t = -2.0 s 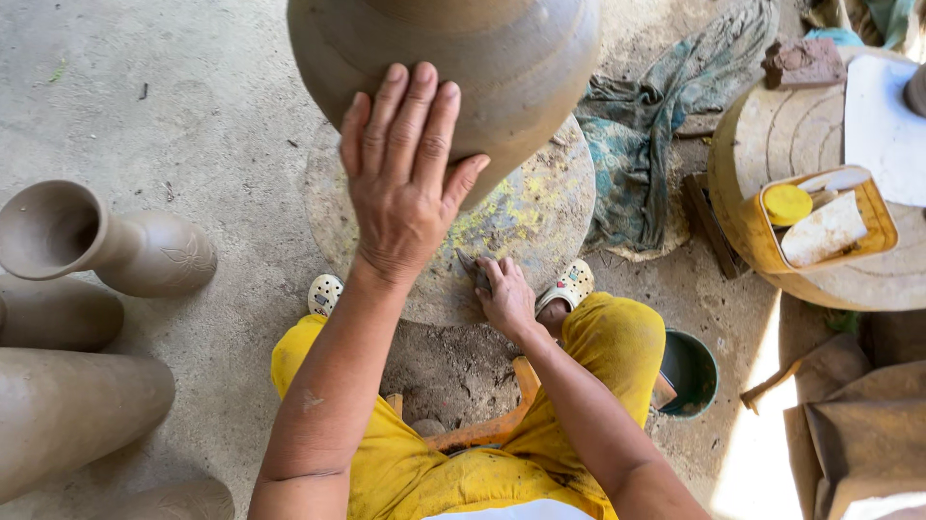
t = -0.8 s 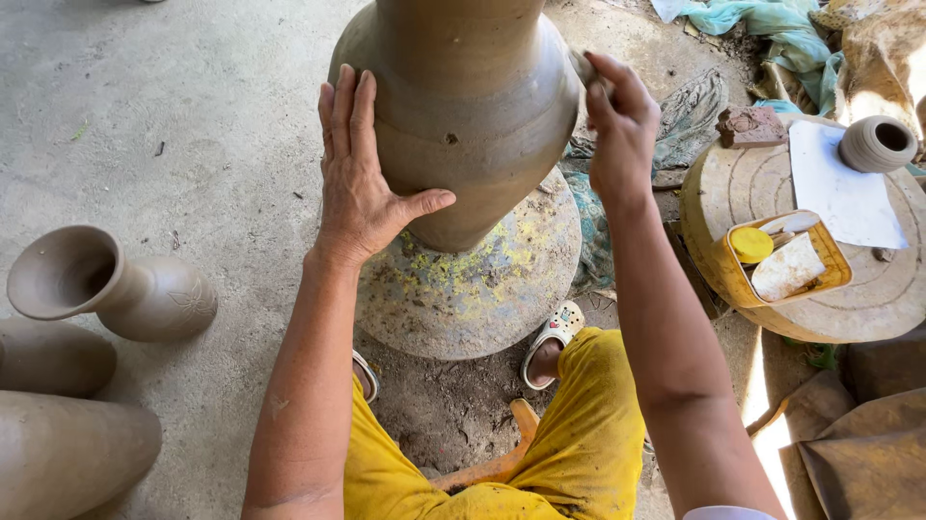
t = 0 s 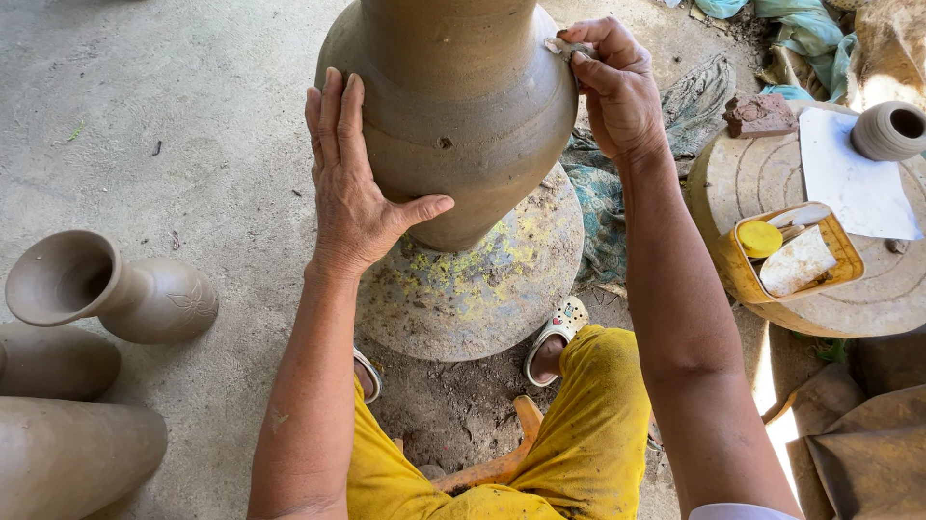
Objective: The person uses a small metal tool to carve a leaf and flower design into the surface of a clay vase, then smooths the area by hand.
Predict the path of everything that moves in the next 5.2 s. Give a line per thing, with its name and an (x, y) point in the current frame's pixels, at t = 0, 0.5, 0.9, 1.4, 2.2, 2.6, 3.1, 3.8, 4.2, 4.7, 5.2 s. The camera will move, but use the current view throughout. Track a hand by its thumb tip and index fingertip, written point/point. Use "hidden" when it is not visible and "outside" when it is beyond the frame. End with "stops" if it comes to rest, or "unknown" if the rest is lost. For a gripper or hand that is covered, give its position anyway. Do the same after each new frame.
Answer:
large clay vase: (447, 113) (451, 110) (447, 110) (443, 114) (432, 109) (428, 106) (430, 103) (422, 101) (431, 92) (431, 87) (425, 98)
small metal carving blade: (564, 48) (564, 60) (558, 86) (559, 76) (543, 86) (536, 96) (534, 94) (555, 82) (567, 75) (587, 76) (589, 52)
left hand: (458, 217)/(358, 85) (460, 219)/(361, 87) (461, 214)/(360, 86) (473, 209)/(363, 91) (507, 192)/(374, 115) (521, 188)/(389, 131) (506, 197)/(413, 134) (543, 128)/(560, 80) (545, 122)/(553, 88) (546, 110)/(559, 50) (516, 157)/(513, 120)
right hand: (573, 58)/(570, 40) (578, 66)/(576, 56) (571, 89)/(571, 82) (577, 90)/(572, 73) (559, 96)/(552, 89) (554, 104)/(549, 92) (553, 108)/(545, 98) (559, 97)/(556, 84) (575, 86)/(573, 83) (584, 95)/(579, 97) (526, 108)/(535, 83)

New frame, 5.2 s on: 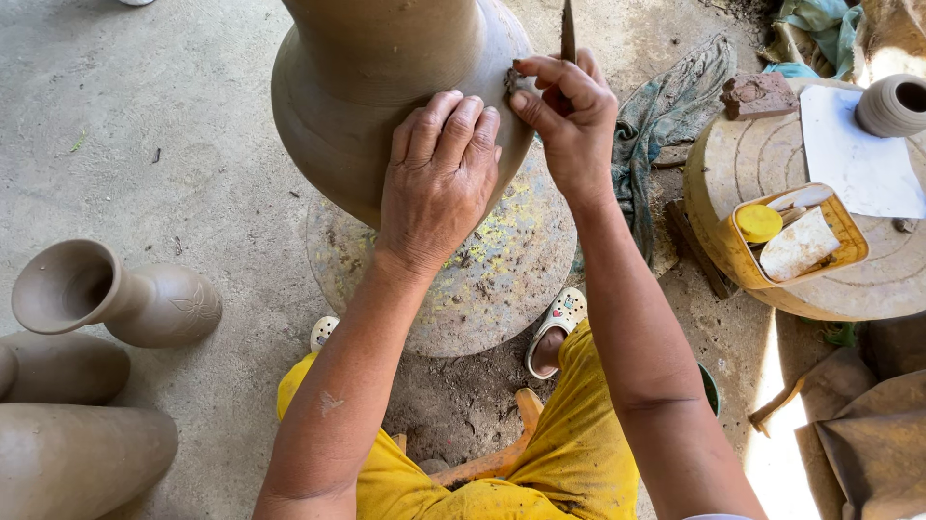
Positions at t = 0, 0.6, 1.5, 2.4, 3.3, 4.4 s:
large clay vase: (402, 90) (404, 88) (407, 93) (409, 93) (415, 94) (422, 89)
small metal carving blade: (569, 36) (556, 37) (560, 91) (604, 65) (580, 76) (561, 105)
left hand: (497, 146)/(492, 108) (493, 149)/(489, 114) (491, 151)/(486, 111) (544, 165)/(518, 91) (527, 157)/(507, 87) (499, 199)/(470, 140)
right hand: (509, 97)/(516, 70) (526, 82)/(519, 73) (545, 118)/(534, 94) (568, 104)/(557, 86) (576, 103)/(581, 64) (560, 116)/(559, 98)

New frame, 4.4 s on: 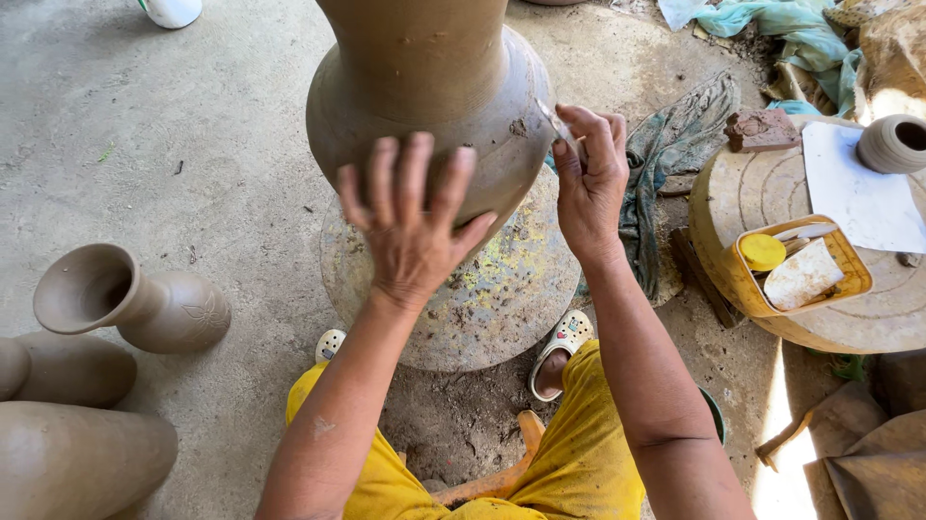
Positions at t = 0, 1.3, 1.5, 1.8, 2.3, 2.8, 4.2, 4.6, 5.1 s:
paint-speckled pottery wheel: (453, 251) (442, 248) (443, 244) (443, 244) (439, 238) (434, 241) stops
small metal carving blade: (557, 124) (550, 118) (552, 97) (533, 102) (516, 135) (503, 146) (508, 152) (515, 120) (513, 143)
left hand: (499, 211)/(471, 155) (467, 222)/(413, 149) (450, 222)/(376, 128) (455, 219)/(375, 126) (459, 215)/(377, 126) (467, 214)/(380, 133) (476, 227)/(398, 160) (450, 230)/(340, 147) (470, 243)/(353, 176)
right hand: (557, 134)/(555, 118) (562, 124)/(556, 123) (560, 97)/(561, 91) (542, 95)/(546, 94) (537, 119)/(537, 126) (528, 118)/(532, 125) (529, 120)/(535, 125) (524, 109)/(532, 113) (532, 126)/(532, 136)

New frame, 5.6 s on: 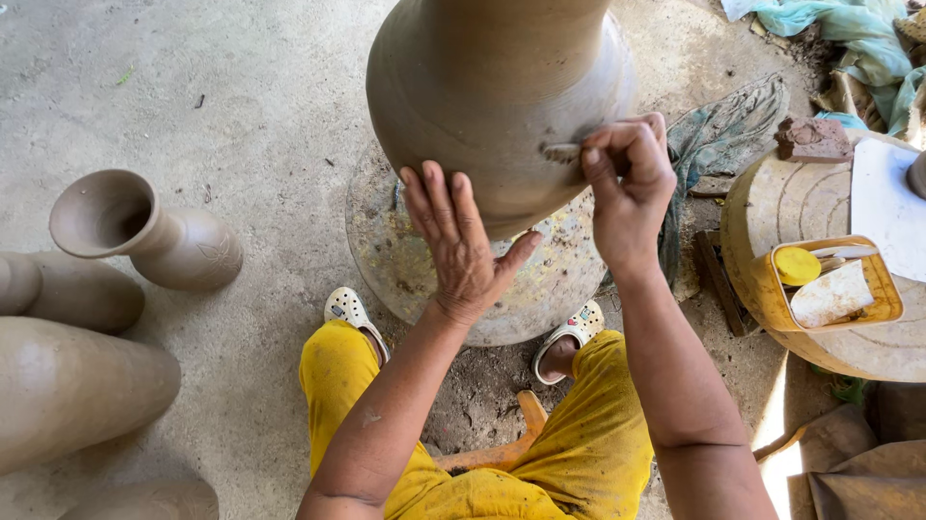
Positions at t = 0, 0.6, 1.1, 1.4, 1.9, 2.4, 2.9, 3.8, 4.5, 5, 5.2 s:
large clay vase: (499, 98) (495, 106) (520, 111) (520, 112) (521, 115) (521, 115) (521, 115) (514, 94) (521, 96) (517, 105) (517, 104)
paint-speckled pottery wheel: (477, 225) (473, 231) (487, 236) (484, 235) (481, 229) (481, 229) (481, 229) (495, 218) stops
small metal carving blade: (566, 150) (594, 139) (604, 152) (583, 170) (496, 313) (677, 176) (622, 175) (619, 137) (631, 124) (614, 149) (610, 155)
left hand: (538, 243)/(461, 179) (554, 287)/(504, 233) (560, 306)/(511, 244) (581, 328)/(553, 262) (525, 311)/(500, 274) (417, 272)/(424, 278) (440, 161)/(392, 85) (482, 133)/(421, 75) (505, 176)/(421, 73) (509, 169)/(425, 73) (514, 172)/(428, 78)
right hand: (593, 143)/(594, 157) (607, 145)/(608, 159) (615, 157)/(611, 171) (598, 177)/(597, 188) (536, 298)/(527, 290) (678, 203)/(679, 194) (615, 183)/(634, 167) (614, 156)/(622, 140) (621, 143)/(633, 128) (599, 160)/(612, 152) (555, 195)/(564, 188)

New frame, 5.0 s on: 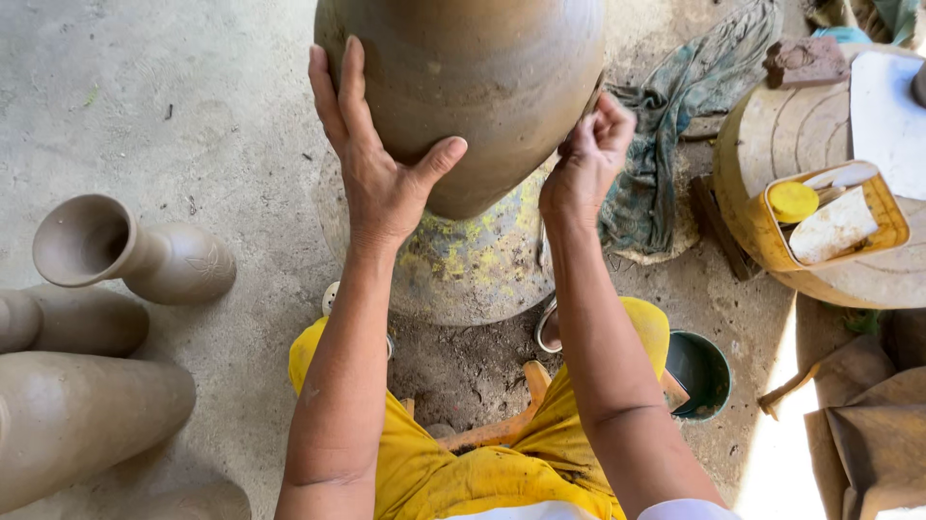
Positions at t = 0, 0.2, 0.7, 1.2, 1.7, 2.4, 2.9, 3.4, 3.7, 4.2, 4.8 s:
small metal carving blade: (590, 104) (587, 111) (578, 128) (569, 144) (585, 125) (538, 164) (522, 178) (521, 175) (529, 177) (573, 129) hidden
left hand: (465, 153)/(353, 56) (471, 155)/(357, 61) (431, 128)/(329, 36) (450, 118)/(350, 40) (460, 115)/(359, 42) (460, 108)/(349, 38) (467, 108)/(356, 44) (472, 106)/(355, 45) (437, 94)/(321, 21) (420, 89)/(321, 20) (429, 88)/(323, 30)
right hand: (575, 119)/(588, 108) (536, 160)/(544, 151) (534, 168)/(538, 154) (563, 149)/(568, 145) (578, 138)/(587, 127) (539, 160)/(549, 150) (531, 162)/(543, 156) (528, 160)/(537, 152) (527, 166)/(527, 151) (565, 132)/(577, 120) (538, 145)/(546, 136)

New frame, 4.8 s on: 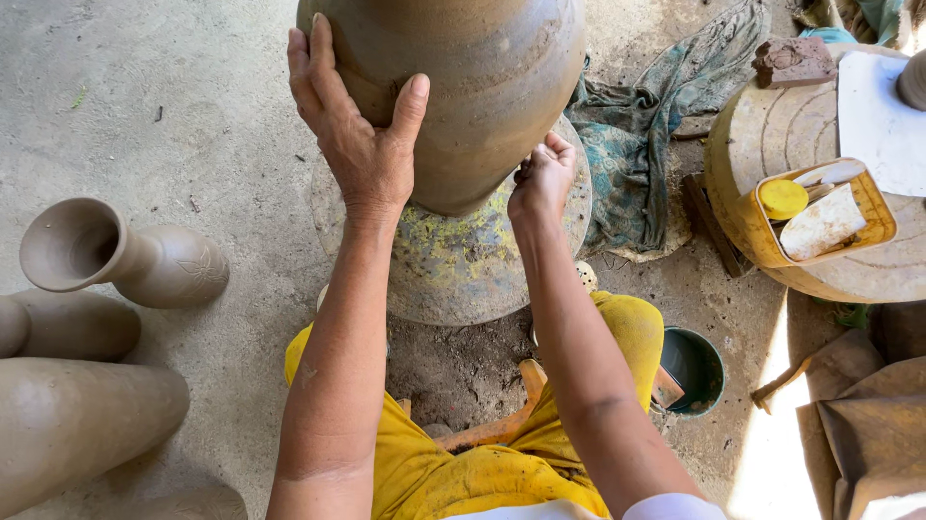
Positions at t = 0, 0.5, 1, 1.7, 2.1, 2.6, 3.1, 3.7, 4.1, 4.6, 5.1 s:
large clay vase: (441, 79) (457, 79) (456, 64) (440, 76) (442, 74) (436, 78) (422, 75) (425, 72) (420, 66) (422, 60) (428, 67)
paint-speckled pottery wheel: (453, 204) (462, 208) (458, 207) (437, 222) (439, 220) (439, 221) (425, 215) (436, 214) stops
small metal carving blade: hidden hidden hidden (476, 91) (479, 105) (551, 75) (516, 82) (516, 81) (496, 58) (500, 162) (509, 182)
left hand: (427, 87)/(322, 31) (378, 68)/(299, 8) (338, 94)/(323, 30) (392, 118)/(321, 63) (417, 123)/(335, 69) (441, 148)/(324, 71) (453, 149)/(328, 89) (438, 148)/(318, 81) (440, 149)/(320, 73) (492, 172)/(416, 105) (476, 193)/(475, 177)
right hand: (536, 144)/(543, 136) (548, 137)/(559, 128) (575, 117)/(576, 107) (521, 108)/(502, 96) (505, 129)/(490, 110) (570, 104)/(562, 88) (538, 105)/(524, 91) (547, 72)/(541, 71) (525, 57)/(514, 42) (528, 139)/(521, 134) (543, 167)/(537, 175)

